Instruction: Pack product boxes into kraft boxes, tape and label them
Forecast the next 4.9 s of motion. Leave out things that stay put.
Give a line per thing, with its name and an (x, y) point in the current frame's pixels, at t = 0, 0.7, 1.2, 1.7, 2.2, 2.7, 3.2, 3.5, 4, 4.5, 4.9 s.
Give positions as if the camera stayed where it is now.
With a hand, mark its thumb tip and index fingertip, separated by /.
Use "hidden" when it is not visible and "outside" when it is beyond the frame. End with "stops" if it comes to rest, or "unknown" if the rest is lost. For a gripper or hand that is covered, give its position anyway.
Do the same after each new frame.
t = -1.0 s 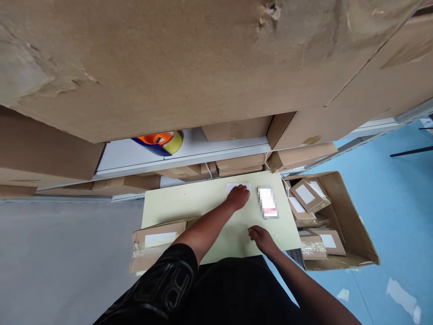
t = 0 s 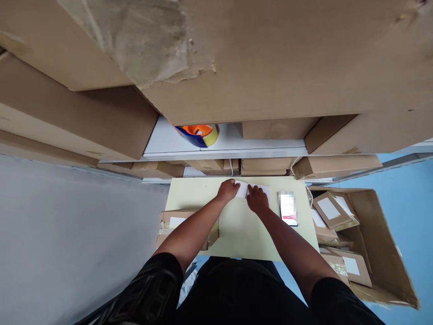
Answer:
white shipping label: (242, 189) (218, 189) (171, 229) (92, 277) (113, 273) (129, 266) (137, 265) (141, 265) (143, 266) (129, 277) (125, 277)
left hand: (239, 184)/(237, 189) (211, 184)/(205, 193) (120, 261)/(133, 252) (53, 321)/(68, 313) (76, 315)/(84, 312) (96, 305)/(103, 302) (101, 306)/(106, 304) (107, 303)/(111, 302) (110, 303)/(114, 301) (112, 295)/(117, 295) (111, 294)/(117, 294)
right hand: (250, 195)/(250, 185) (236, 202)/(241, 184) (153, 243)/(166, 234) (75, 292)/(106, 274) (99, 287)/(123, 272) (114, 281)/(135, 267) (126, 276)/(147, 262) (128, 277)/(147, 267) (131, 279)/(149, 267) (131, 279)/(149, 257) (126, 274)/(132, 274)

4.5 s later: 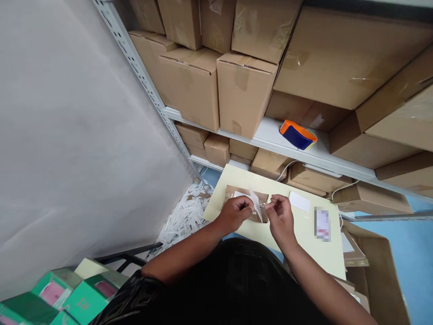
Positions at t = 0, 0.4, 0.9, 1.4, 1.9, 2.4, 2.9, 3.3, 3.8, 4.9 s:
white shipping label: (256, 204) (244, 206) (240, 198) (240, 198) (244, 199) (242, 200) (241, 200) (242, 201) (274, 207) outside
taped kraft parcel: (246, 199) (246, 199) (246, 199) (246, 199) (246, 199) (246, 199) (246, 199) (242, 203) (271, 207) (425, 274)
white label backing paper: hidden (238, 208) (182, 217) hidden hidden hidden hidden hidden hidden hidden
left hand: (253, 209)/(251, 211) (237, 212)/(237, 214) (176, 218)/(175, 222) (177, 203)/(176, 205) (233, 201)/(231, 206) (232, 201)/(228, 202) (229, 207)/(234, 196) (226, 208)/(227, 198) (257, 210)/(253, 196) outside/(424, 240)
right hand: (263, 204)/(268, 197) (253, 202)/(250, 205) (254, 197)/(254, 199) (255, 206)/(258, 205) (257, 209)/(257, 206) (251, 209)/(250, 208) (249, 209)/(252, 200) (261, 210)/(261, 210) (302, 228)/(295, 225) outside

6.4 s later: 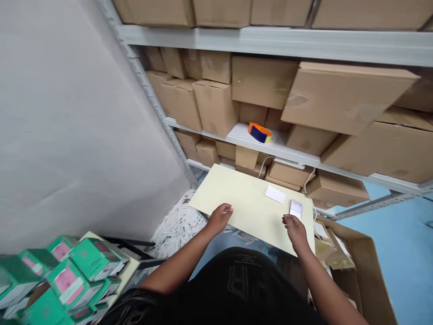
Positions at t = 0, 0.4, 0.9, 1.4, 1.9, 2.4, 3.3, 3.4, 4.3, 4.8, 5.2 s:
green and pink product box: hidden outside outside outside outside outside (152, 229) (178, 215) (221, 187) (219, 188) (221, 192)
left hand: (232, 209)/(232, 208) (192, 213)/(193, 212) (162, 230)/(161, 229) outside outside outside (135, 254)/(143, 234) (154, 238)/(160, 228) (219, 189)/(219, 182) (210, 190)/(216, 188) (220, 194)/(220, 190)
right hand: (286, 216)/(283, 218) (243, 201)/(243, 202) (195, 194)/(197, 197) (142, 248)/(147, 250) (69, 315)/(84, 309) outside/(29, 316) (152, 215)/(163, 198) (176, 206)/(186, 189) (222, 193)/(224, 183) (221, 192)/(226, 188) (230, 197)/(230, 191)

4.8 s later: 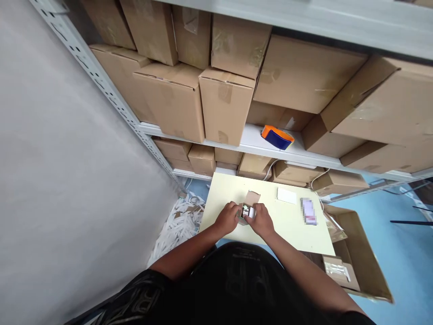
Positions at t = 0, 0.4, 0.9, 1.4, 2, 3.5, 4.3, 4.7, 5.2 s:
green and pink product box: (247, 212) (251, 217) (256, 216) (243, 220) (251, 219) (259, 196) stops
white bottle: (246, 210) (250, 216) (255, 215) (245, 207) (243, 196) (254, 203) (258, 197) (256, 196) (240, 195)
left hand: (235, 215)/(241, 212) (250, 220)/(246, 213) (255, 222)/(251, 212) (244, 208)/(246, 194) (228, 177)/(227, 167) (264, 203)/(253, 189) (266, 195)/(258, 185) (261, 195)/(255, 184) (249, 197)/(237, 183)
right hand: (248, 215)/(252, 208) (261, 219)/(257, 211) (254, 225)/(253, 208) (246, 220)/(247, 205) (263, 213)/(263, 200) (258, 225)/(257, 212) (257, 218)/(258, 208) (254, 218)/(252, 207) (237, 217)/(244, 203)

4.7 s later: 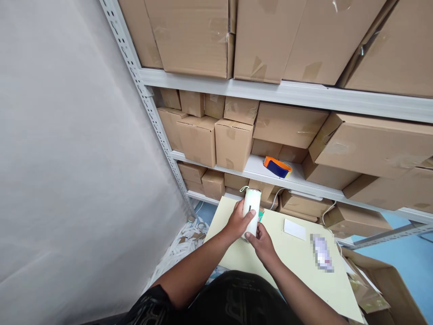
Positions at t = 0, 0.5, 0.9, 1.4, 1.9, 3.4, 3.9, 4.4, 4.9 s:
green and pink product box: (261, 215) (261, 215) (261, 215) (252, 214) hidden (257, 218) (257, 219) (258, 222) (259, 222)
white bottle: (251, 213) (237, 211) (238, 213) (270, 215) (284, 230) (257, 217) hidden hidden hidden
left hand: (253, 211)/(251, 202) (243, 212)/(236, 200) (239, 207)/(242, 203) (258, 203)/(257, 208) unknown
right hand: (247, 233)/(248, 224) (232, 231)/(241, 220) (262, 203)/(256, 203) (273, 201)/(274, 199) (282, 218)/(284, 216) (265, 226)/(269, 214) (260, 228)/(259, 221) (262, 227)/(263, 221) (263, 228)/(263, 224)

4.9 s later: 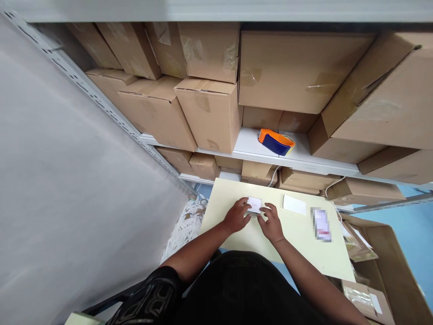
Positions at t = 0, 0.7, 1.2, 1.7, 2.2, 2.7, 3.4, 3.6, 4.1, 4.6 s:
green and pink product box: (254, 207) (228, 183) (230, 184) (230, 184) (230, 184) (230, 184) (230, 184) (230, 184) (230, 184) hidden
orange and blue tape dispenser: (276, 142) (276, 142) (276, 142) (273, 143) (277, 164) (277, 226) (286, 227) (286, 227) hidden hidden
left hand: (251, 216)/(251, 207) (228, 189)/(226, 180) (225, 199)/(219, 188) (203, 233)/(205, 227) (198, 240)/(201, 236) (219, 251)/(221, 246) (230, 282)/(230, 273) outside/(206, 320) outside outside
right hand: (259, 215)/(259, 210) (231, 192)/(232, 185) (234, 200)/(235, 194) (279, 152)/(286, 141) (277, 179)/(281, 173) (284, 236)/(283, 234) (272, 254)/(267, 250) (251, 261)/(249, 255) outside outside

